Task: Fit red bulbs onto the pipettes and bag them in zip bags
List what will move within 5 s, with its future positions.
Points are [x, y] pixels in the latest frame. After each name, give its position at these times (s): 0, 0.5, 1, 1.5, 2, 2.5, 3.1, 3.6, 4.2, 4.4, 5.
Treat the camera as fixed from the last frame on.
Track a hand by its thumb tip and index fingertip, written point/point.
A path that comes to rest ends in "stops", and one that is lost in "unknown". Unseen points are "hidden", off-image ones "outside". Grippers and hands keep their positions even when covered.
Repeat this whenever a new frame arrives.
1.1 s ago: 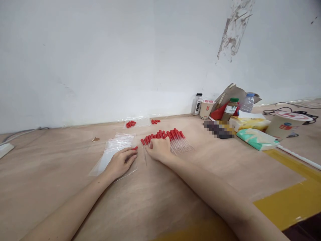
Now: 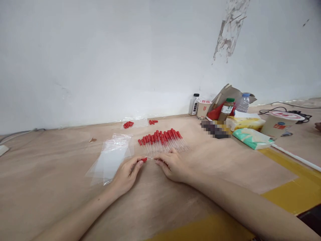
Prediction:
red rubber bulb: [143, 160] [144, 159] [145, 167] [143, 174] [145, 170] [162, 140] [156, 139] hidden hidden hidden hidden
clear glass pipette tube: [154, 159] [153, 160] [156, 167] [155, 171] [154, 169] [166, 150] hidden hidden hidden hidden hidden
clear zip bag: hidden hidden hidden hidden hidden [116, 160] [117, 159] [119, 154] [142, 175] [141, 178] [150, 185]
left hand: [143, 162]/[147, 161] [144, 161]/[147, 163] [146, 168]/[149, 170] [149, 174]/[150, 176] [147, 171]/[150, 171] [133, 159]/[131, 150] [132, 160]/[134, 154] [128, 158]/[131, 158] [142, 187]/[147, 167] [143, 191]/[141, 167] [150, 196]/[157, 169]
right hand: [158, 162]/[154, 160] [156, 165]/[155, 165] [160, 167]/[157, 170] [158, 169]/[157, 172] [155, 170]/[156, 173] [166, 144]/[168, 148] [155, 140]/[158, 144] [161, 148]/[165, 153] [164, 168]/[163, 168] [162, 176]/[159, 170] [173, 198]/[161, 186]

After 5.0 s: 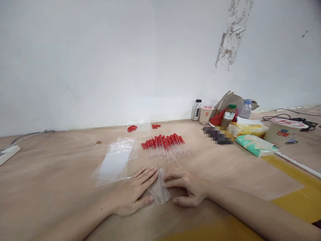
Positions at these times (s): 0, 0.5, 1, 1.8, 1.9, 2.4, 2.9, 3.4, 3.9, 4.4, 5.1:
clear zip bag: [153, 188] [156, 186] [159, 181] [158, 182] [159, 181] stops
pipette with red bulb: hidden hidden [183, 143] [179, 135] [186, 144] [182, 160] [162, 178] [159, 183] stops
pipette with red bulb: hidden hidden hidden hidden hidden hidden hidden [170, 145] [169, 144] [184, 148] [173, 172]
left hand: [153, 200]/[160, 173] [151, 196]/[157, 170] [147, 192]/[154, 173] [144, 195]/[152, 176] [145, 194]/[152, 176] [146, 193]/[153, 173] [147, 193]/[153, 172] [147, 192]/[145, 187] [146, 189]/[146, 188] [146, 190]/[153, 175] [145, 191]/[152, 173]
right hand: [176, 203]/[164, 190] [177, 214]/[163, 197] [173, 154]/[173, 154] [177, 127]/[177, 128] [186, 132]/[188, 134] [188, 151]/[190, 155] [173, 178]/[171, 176] [171, 146]/[170, 143] [168, 147]/[169, 139] [181, 147]/[184, 136] [177, 174]/[176, 169]

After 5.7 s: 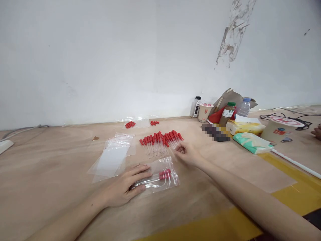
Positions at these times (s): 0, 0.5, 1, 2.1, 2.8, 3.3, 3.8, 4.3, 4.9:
pipette with red bulb: hidden [165, 142] [175, 140] [158, 172] [155, 166] stops
pipette with red bulb: hidden hidden hidden hidden [168, 146] [184, 152] [171, 166] [158, 171] [157, 169]
right hand: [177, 153]/[176, 152] [162, 145]/[166, 146] [173, 143]/[174, 138] [174, 163]/[171, 160] [170, 150]/[170, 143] [179, 151]/[187, 140] [176, 164]/[175, 163] [173, 164]/[169, 161] [173, 141]/[174, 142]

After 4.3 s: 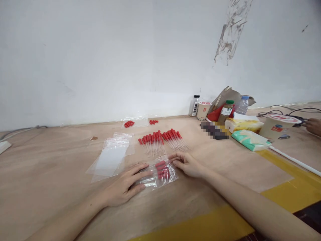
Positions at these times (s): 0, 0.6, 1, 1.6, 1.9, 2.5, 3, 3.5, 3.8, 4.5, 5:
clear zip bag: [156, 173] [156, 173] [156, 173] [156, 173] [156, 173] [157, 174] [158, 175] [167, 153] [196, 134] [193, 136] [191, 138]
pipette with red bulb: [157, 177] [157, 177] [157, 177] [157, 177] [157, 177] [157, 177] [157, 177] [170, 158] hidden hidden hidden
pipette with red bulb: [157, 174] [157, 174] [157, 174] [157, 174] [157, 174] [157, 174] [157, 174] [170, 154] hidden hidden hidden
pipette with red bulb: [154, 166] [154, 166] [154, 166] [154, 166] [154, 166] [154, 166] [154, 166] [170, 144] hidden hidden hidden
pipette with red bulb: [156, 170] [155, 168] [155, 168] [155, 168] [155, 168] [155, 168] [155, 168] [170, 148] hidden hidden hidden
pipette with red bulb: hidden [174, 140] [174, 134] [181, 153] [180, 154] [162, 167] [157, 172] [170, 151] hidden hidden hidden
clear zip bag: hidden hidden hidden hidden hidden hidden hidden [110, 159] [113, 156] [115, 158] [150, 178]
right hand: [172, 162]/[168, 159] [172, 140]/[173, 141] [173, 136]/[175, 139] [176, 153]/[182, 144] [179, 150]/[183, 149] [173, 166]/[167, 158] [169, 161]/[170, 161] [183, 143]/[184, 145] [203, 131]/[207, 133] [187, 138]/[188, 139] [174, 134]/[176, 136]

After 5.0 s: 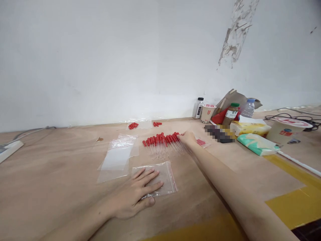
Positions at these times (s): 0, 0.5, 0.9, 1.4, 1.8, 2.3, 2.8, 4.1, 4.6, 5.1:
clear zip bag: [155, 180] [157, 180] [161, 180] [162, 180] [162, 178] [161, 178] [162, 177] [163, 174] stops
pipette with red bulb: [182, 139] [183, 134] [189, 151] [179, 164] [173, 175] [165, 179] stops
pipette with red bulb: hidden hidden hidden hidden hidden hidden hidden [175, 141] [175, 138] [190, 152]
left hand: [153, 202]/[164, 184] [144, 189]/[156, 183] [149, 193]/[161, 182] [150, 192]/[160, 177] [151, 193]/[162, 177] [151, 192]/[161, 173] [152, 190]/[161, 173] [149, 182]/[145, 185] [149, 182]/[150, 183] [150, 182]/[155, 174]
right hand: [178, 136]/[180, 138] [182, 130]/[182, 137] [188, 146]/[193, 141] [183, 160]/[184, 157] [177, 177]/[174, 175] [177, 186]/[173, 177] [170, 172]/[172, 174] [174, 142]/[175, 142] [175, 138]/[175, 140] [186, 151]/[193, 140]

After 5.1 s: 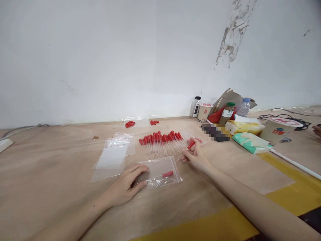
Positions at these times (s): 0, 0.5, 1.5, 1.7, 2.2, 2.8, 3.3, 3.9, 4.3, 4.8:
pipette with red bulb: [187, 151] [174, 166] [163, 171] [160, 172] stops
pipette with red bulb: hidden hidden hidden hidden [170, 143] [172, 139] [183, 152] [170, 167] [160, 170] [159, 168]
right hand: [182, 149]/[189, 139] [177, 169]/[175, 165] [176, 170]/[170, 170] [174, 170]/[169, 168] [172, 146]/[172, 143] [170, 141]/[171, 130] [181, 148]/[185, 145] [176, 169]/[174, 164] [171, 166]/[169, 166] [173, 149]/[172, 147]

